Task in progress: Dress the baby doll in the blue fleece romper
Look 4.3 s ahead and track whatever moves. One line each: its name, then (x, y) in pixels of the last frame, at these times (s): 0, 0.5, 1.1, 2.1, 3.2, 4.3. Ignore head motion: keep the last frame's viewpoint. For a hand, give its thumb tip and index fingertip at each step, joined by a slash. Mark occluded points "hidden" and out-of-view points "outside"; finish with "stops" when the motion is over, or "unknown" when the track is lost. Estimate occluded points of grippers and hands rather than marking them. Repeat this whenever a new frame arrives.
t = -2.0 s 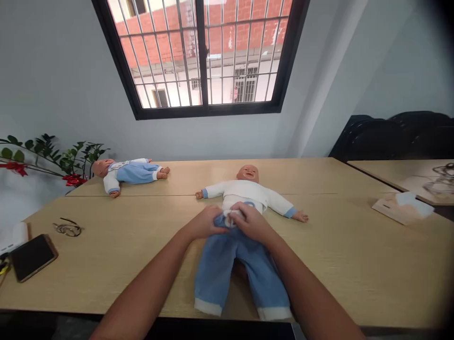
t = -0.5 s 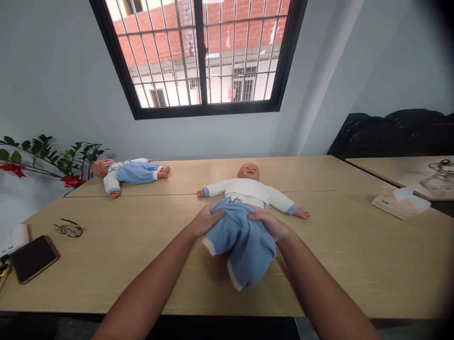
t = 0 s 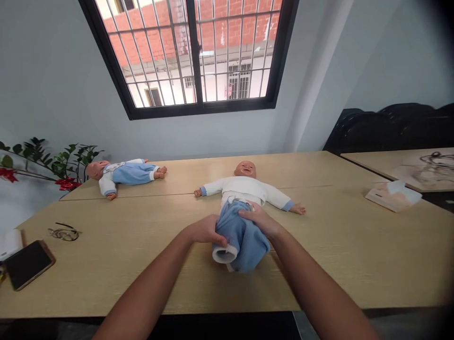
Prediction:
blue fleece romper: (240, 234) (241, 232) (241, 240) (239, 266) (226, 240) (226, 242)
baby doll in white outfit: (244, 194) (244, 194) (244, 194) (246, 199) (249, 202) (251, 205)
left hand: (226, 245)/(234, 232) (227, 233)/(237, 222) (224, 229)/(229, 222) (217, 260)/(221, 261) (203, 222)/(193, 221) (199, 215)/(193, 215)
right hand: (238, 210)/(232, 202) (239, 214)/(230, 205) (245, 206)/(231, 219) (230, 217)/(221, 211) (232, 211)/(228, 208) (226, 216)/(226, 214)

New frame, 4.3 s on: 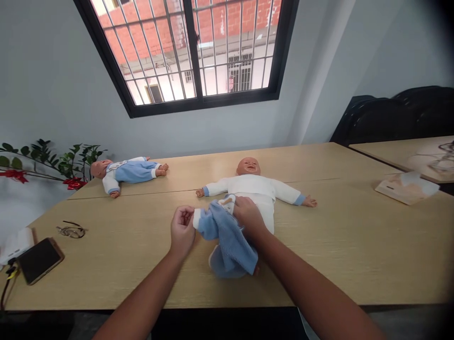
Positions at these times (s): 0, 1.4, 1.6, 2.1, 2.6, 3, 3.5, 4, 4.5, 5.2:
blue fleece romper: (227, 238) (222, 226) (239, 217) (254, 208) (254, 225) (251, 216) (254, 225) (255, 222) (253, 225) (246, 218)
left hand: (199, 212)/(193, 211) (202, 211)/(197, 206) (202, 212)/(194, 206) (205, 232)/(199, 225) (222, 274)/(216, 267) (224, 282)/(221, 278) (226, 285)/(220, 276) (250, 207)/(242, 180) (256, 190)/(257, 193) (252, 189)/(252, 192)
right hand: (227, 212)/(227, 210) (238, 200)/(227, 204) (256, 183)/(246, 186) (281, 174)/(276, 180) (255, 196)/(257, 199) (265, 182)/(263, 181) (263, 202)/(264, 204) (262, 186)/(254, 186) (265, 180)/(257, 186) (259, 194)/(249, 194)

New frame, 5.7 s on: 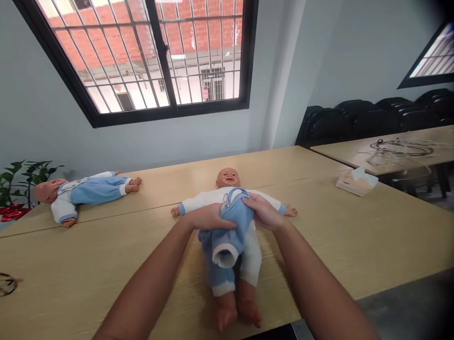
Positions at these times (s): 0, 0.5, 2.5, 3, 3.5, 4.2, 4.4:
blue fleece romper: (227, 232) (226, 232) (229, 240) (233, 251) (238, 264) (248, 255) (251, 254)
left hand: (237, 228)/(240, 211) (235, 220)/(240, 204) (234, 232)/(250, 209) unknown
right hand: (240, 197)/(232, 197) (240, 210)/(233, 205) (250, 252)/(247, 239) (267, 223)/(256, 214) (240, 234)/(241, 219) (247, 228)/(248, 223) (251, 226)/(249, 221)

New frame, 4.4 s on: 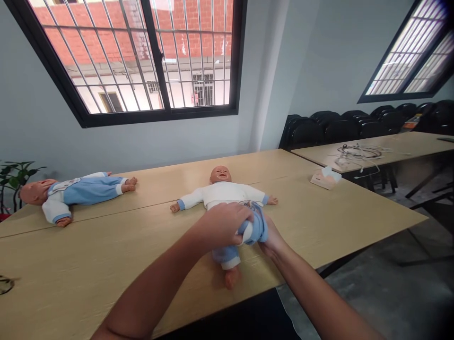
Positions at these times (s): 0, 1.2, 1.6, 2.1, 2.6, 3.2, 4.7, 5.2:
blue fleece romper: (245, 231) (248, 231) (248, 231) (247, 232) (241, 228) (239, 222) (233, 220) (234, 220)
left hand: (241, 235)/(251, 226) (249, 222)/(253, 225) (244, 229)/(247, 226) (243, 232)/(245, 220) (234, 220)/(237, 204) (237, 214)/(232, 211) (213, 187)/(213, 189) (212, 204)/(211, 207)

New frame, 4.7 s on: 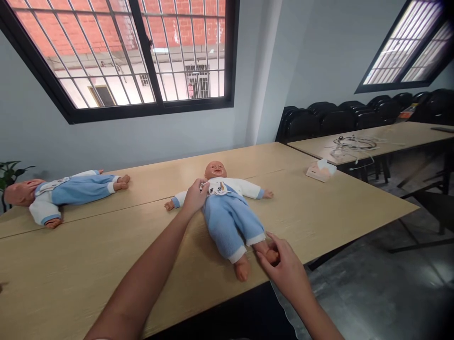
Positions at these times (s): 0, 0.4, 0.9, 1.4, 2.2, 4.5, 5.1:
blue fleece romper: (228, 215) (229, 216) (230, 214) (234, 210) (233, 215) (219, 218) (218, 220)
baby doll in white outfit: (224, 204) (223, 203) (224, 202) (229, 201) (230, 205) (225, 212) (221, 213)
left hand: (207, 183)/(208, 185) (206, 201)/(206, 203) (204, 205)/(210, 206) (216, 215)/(217, 217) (220, 218)/(217, 214) (226, 283)/(226, 269) unknown
right hand: (260, 249)/(264, 232) (245, 274)/(243, 255) (248, 255)/(250, 241) (265, 239)/(269, 234) (221, 282)/(221, 283) (234, 240)/(235, 230) (231, 257)/(234, 253)

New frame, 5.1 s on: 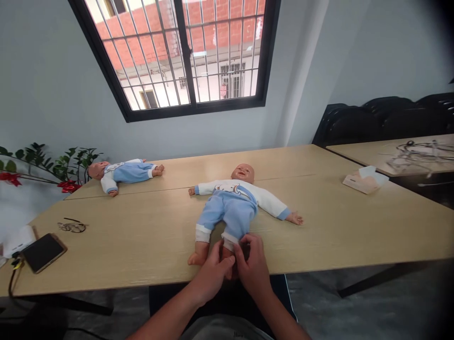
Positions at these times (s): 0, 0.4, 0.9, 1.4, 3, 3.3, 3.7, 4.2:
blue fleece romper: (230, 209) (232, 209) (242, 210) (242, 217) (240, 209) (240, 217) stops
baby doll in white outfit: (233, 203) (235, 203) (242, 202) (239, 205) (243, 202) (239, 204) stops
right hand: (237, 242)/(241, 239) (244, 233)/(252, 219) (253, 231)/(266, 213) (217, 183)/(212, 179) (229, 184)/(225, 183) (226, 192)/(216, 194) (212, 187)/(214, 191) (215, 185)/(212, 184)

